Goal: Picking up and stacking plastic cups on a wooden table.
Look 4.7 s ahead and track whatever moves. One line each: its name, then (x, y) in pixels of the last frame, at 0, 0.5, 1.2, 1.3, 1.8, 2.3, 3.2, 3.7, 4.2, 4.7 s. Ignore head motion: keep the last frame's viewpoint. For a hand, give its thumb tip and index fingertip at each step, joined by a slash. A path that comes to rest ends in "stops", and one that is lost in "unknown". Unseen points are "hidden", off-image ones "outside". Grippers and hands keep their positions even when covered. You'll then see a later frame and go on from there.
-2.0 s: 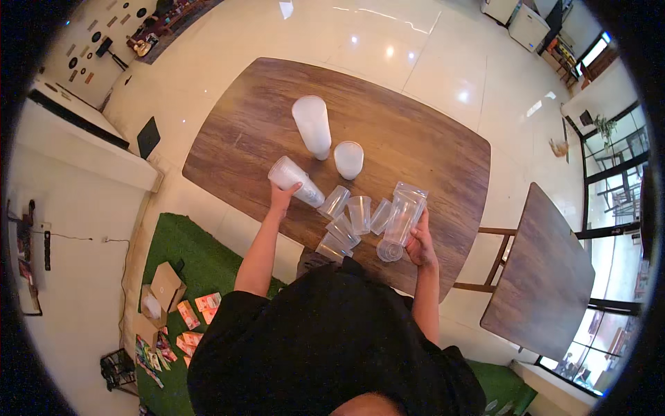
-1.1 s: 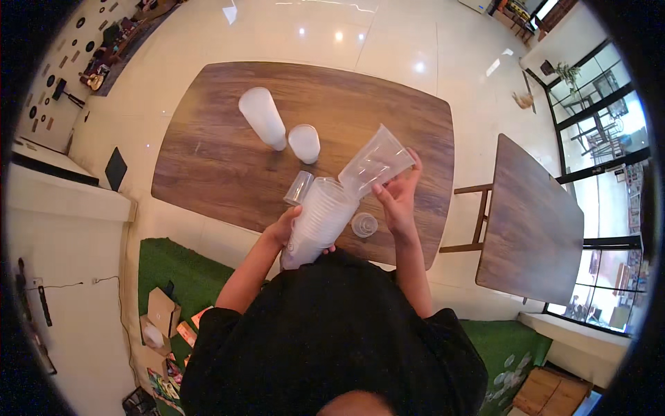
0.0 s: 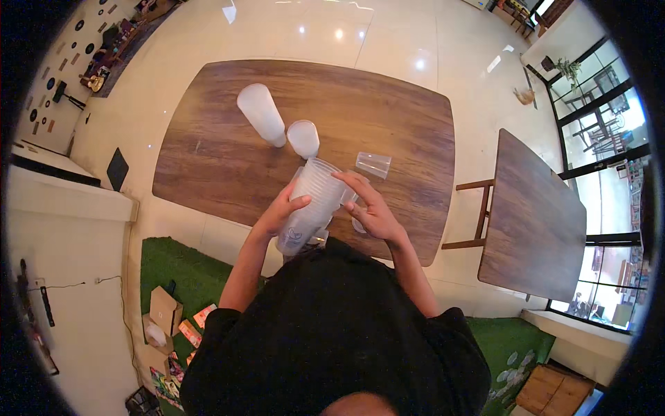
stack of clear plastic cups with blue logo: (311, 206) (287, 199) (271, 200) (282, 197) (320, 196) (328, 200) (322, 194) (325, 192) (303, 185) (284, 187)
clear plastic cup: (359, 224) (359, 224) (386, 192) (401, 184) (392, 165) (383, 142) hidden hidden hidden hidden
left hand: (309, 197)/(318, 177) (261, 185)/(290, 178) (243, 186)/(280, 178) (257, 179)/(294, 178) (312, 184)/(325, 171) (329, 197)/(330, 173) (322, 191)/(320, 168) (338, 198)/(317, 166) (291, 188)/(295, 168) (260, 177)/(287, 169)
right hand: (346, 207)/(337, 175) (372, 168)/(368, 148) (397, 205)/(394, 192) (412, 203)/(406, 178) (393, 198)/(412, 145) (376, 174)/(415, 133) (356, 189)/(352, 158) (344, 195)/(349, 160) (370, 169)/(371, 156) (364, 186)/(369, 178)

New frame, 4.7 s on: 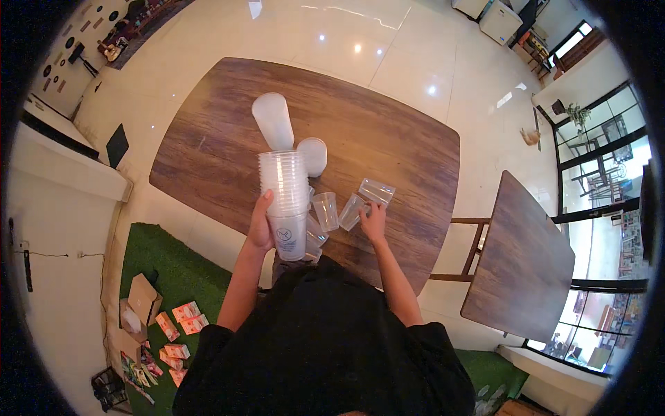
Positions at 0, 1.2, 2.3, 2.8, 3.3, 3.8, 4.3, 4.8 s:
stack of clear plastic cups with blue logo: (286, 203) (339, 237) (340, 235) (308, 216) (324, 224) (333, 232) (331, 231) (270, 203)
clear plastic cup: (351, 212) (392, 199) hidden hidden hidden hidden hidden hidden
clear plastic cup: (377, 191) (377, 191) (377, 191) (378, 192) (402, 162) (368, 198) hidden hidden
clear plastic cup: (326, 211) (326, 211) (326, 211) (326, 211) (326, 211) (335, 210) (342, 209) (346, 208)
left hand: (263, 189)/(292, 184) (343, 235)/(347, 217) (342, 241)/(343, 212) (295, 211)/(308, 198) (318, 217)/(327, 202) (337, 231)/(340, 210) (335, 234)/(337, 213) (245, 197)/(280, 192)
right hand: (362, 210)/(368, 202) (414, 205)/(411, 203) (376, 220)/(370, 204) (394, 191)/(403, 192) (425, 174)/(418, 168) (393, 204)/(382, 201) (370, 219)/(362, 217) (352, 190)/(353, 184)

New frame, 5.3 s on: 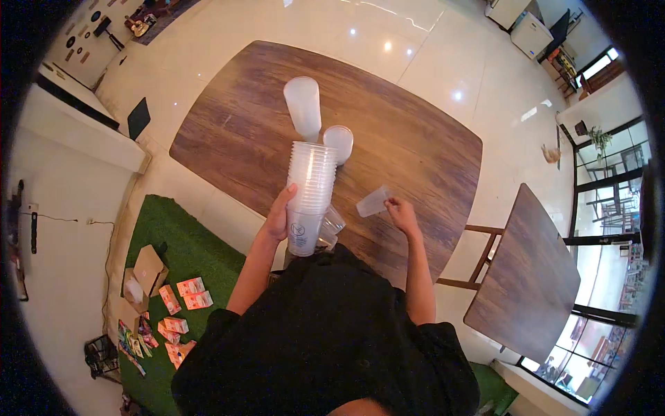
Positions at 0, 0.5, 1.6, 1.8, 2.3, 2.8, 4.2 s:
stack of clear plastic cups with blue logo: (309, 197) (339, 211) (338, 211) (309, 192) (268, 191) (281, 191) (341, 216)
clear plastic cup: (373, 202) (416, 165) hidden hidden hidden hidden hidden
clear plastic cup: (332, 219) (332, 219) (332, 219) (332, 219) (327, 217) (345, 229) (369, 187)
left hand: (293, 185)/(316, 185) (335, 206)/(342, 192) (337, 214)/(338, 189) (297, 192)/(302, 174) (250, 189)/(264, 182) (265, 185)/(278, 180) (341, 217)/(342, 200)
right hand: (386, 204)/(386, 203) (434, 180)/(431, 170) (375, 193)/(364, 187) (389, 167)/(383, 153) (324, 218)/(324, 196) (348, 225)/(354, 212) (391, 193)/(376, 195)

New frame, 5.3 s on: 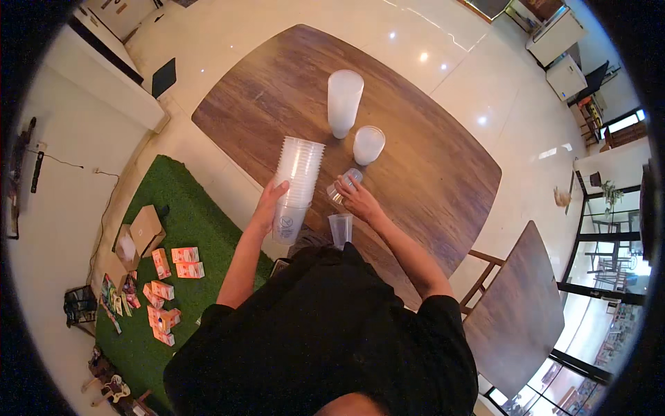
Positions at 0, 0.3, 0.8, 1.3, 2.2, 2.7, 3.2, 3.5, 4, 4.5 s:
stack of clear plastic cups with blue logo: (296, 187) (319, 190) (364, 209) (358, 212) (305, 188) (312, 188) (363, 202) (363, 204) (347, 185) (335, 168)
clear plastic cup: (345, 185) (408, 173) (440, 179) (404, 185) hidden hidden hidden hidden hidden hidden
clear plastic cup: (341, 230) (341, 230) hidden hidden (339, 229) (426, 172) (430, 171) (407, 177) hidden hidden
left hand: (286, 181)/(295, 176) (310, 184)/(316, 175) (364, 213)/(370, 186) (357, 214)/(361, 188) (301, 185)/(301, 170) (310, 185)/(312, 172) (363, 203)/(366, 183) (365, 206)/(367, 182) (346, 197)/(349, 168) (319, 192)/(339, 153)
right hand: (347, 201)/(344, 194) (410, 183)/(410, 178) (457, 195)/(455, 187) (423, 196)/(411, 191) (340, 221)/(341, 209) (437, 176)/(433, 177) (444, 180)/(439, 178) (420, 186)/(412, 181) (386, 178)/(380, 172) (365, 162)/(369, 143)

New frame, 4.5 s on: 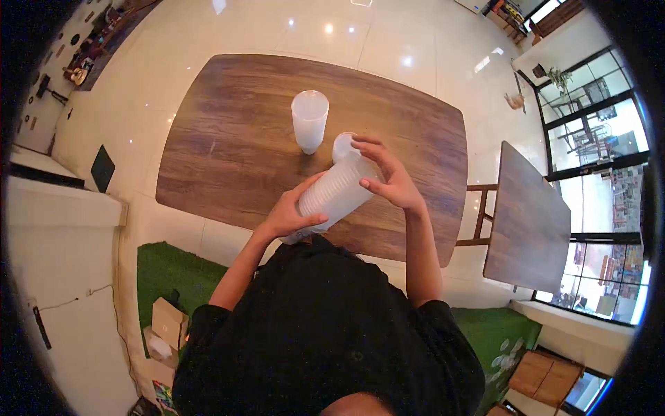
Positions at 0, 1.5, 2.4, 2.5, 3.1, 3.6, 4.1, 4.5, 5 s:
stack of clear plastic cups with blue logo: (332, 193) (298, 174) (294, 180) (294, 180) (297, 181) (297, 183) (311, 172) stops
left hand: (328, 220)/(325, 175) (316, 202)/(300, 170) (308, 207)/(301, 171) (306, 207)/(300, 172) (305, 208)/(301, 174) (303, 213)/(292, 179) (297, 219)/(286, 204) (304, 224)/(296, 204) (298, 227)/(293, 202)
right hand: (361, 178)/(354, 157) (291, 240)/(288, 230) (295, 266)/(292, 263) (292, 267)/(290, 264) (249, 280)/(247, 271) (261, 273)/(260, 268) (331, 262)/(330, 260) (333, 300)/(333, 298) (313, 325)/(315, 323)

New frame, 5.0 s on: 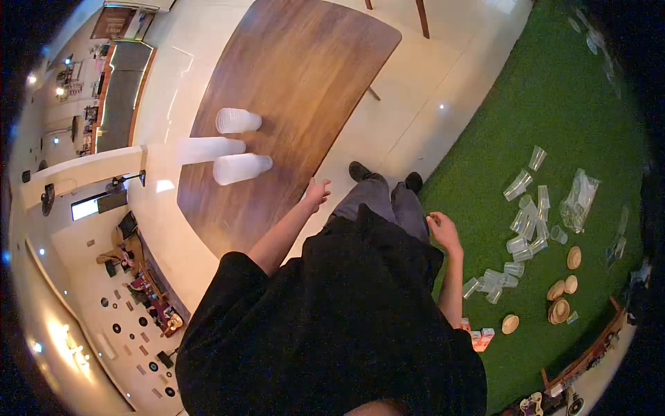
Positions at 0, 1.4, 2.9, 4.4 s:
clear plastic cup: (470, 288) (470, 288) (468, 285) (489, 259)
clear plastic cup: hidden (485, 281) (485, 281) (471, 252)
left hand: (330, 182)/(313, 176) (380, 160)/(384, 152) (509, 157)/(516, 158) (455, 232)/(474, 242)
right hand: (427, 218)/(431, 214) (373, 249)/(368, 255) (453, 288)/(450, 294) (455, 243)/(458, 244)

